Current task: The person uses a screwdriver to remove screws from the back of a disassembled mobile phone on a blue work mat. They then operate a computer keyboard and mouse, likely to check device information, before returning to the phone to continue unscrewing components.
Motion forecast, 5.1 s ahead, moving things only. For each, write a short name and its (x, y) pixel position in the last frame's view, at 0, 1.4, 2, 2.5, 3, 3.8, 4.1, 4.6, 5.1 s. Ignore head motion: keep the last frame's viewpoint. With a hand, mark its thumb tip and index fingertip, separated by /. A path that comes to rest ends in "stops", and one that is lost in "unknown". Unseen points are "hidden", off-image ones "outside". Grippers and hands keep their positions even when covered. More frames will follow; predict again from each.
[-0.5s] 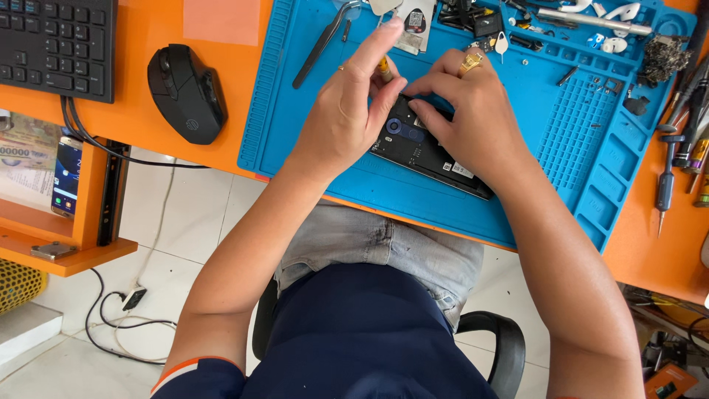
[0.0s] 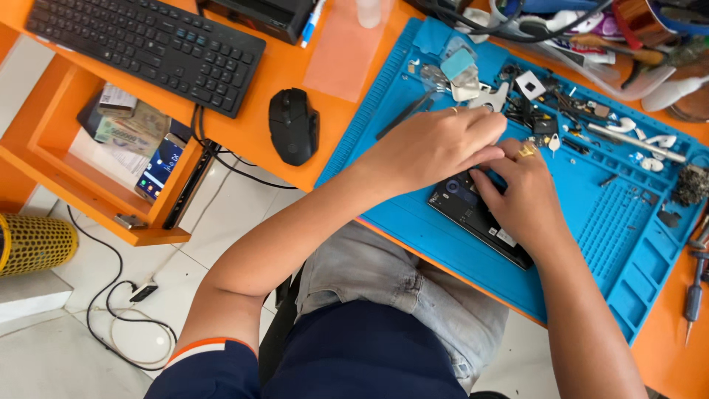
small yellow-handled precision screwdriver: hidden (429, 118) (402, 120) (400, 119) (429, 144) (436, 168) (443, 173) hidden hidden
left hand: (497, 149)/(497, 136) (443, 105)/(449, 81) (408, 108)/(412, 86) (408, 106)/(409, 84) (436, 130)/(434, 106) (441, 158)/(452, 133) (451, 164)/(470, 141) (495, 179)/(493, 170) (484, 182)/(520, 161)
right hand: (474, 172)/(476, 168) (474, 170)/(467, 158) (480, 167)/(472, 156) (487, 161)/(480, 154) (466, 174)/(474, 157) (480, 164)/(488, 165) (480, 165)/(487, 164) (496, 158)/(499, 162) (496, 153)/(507, 164)

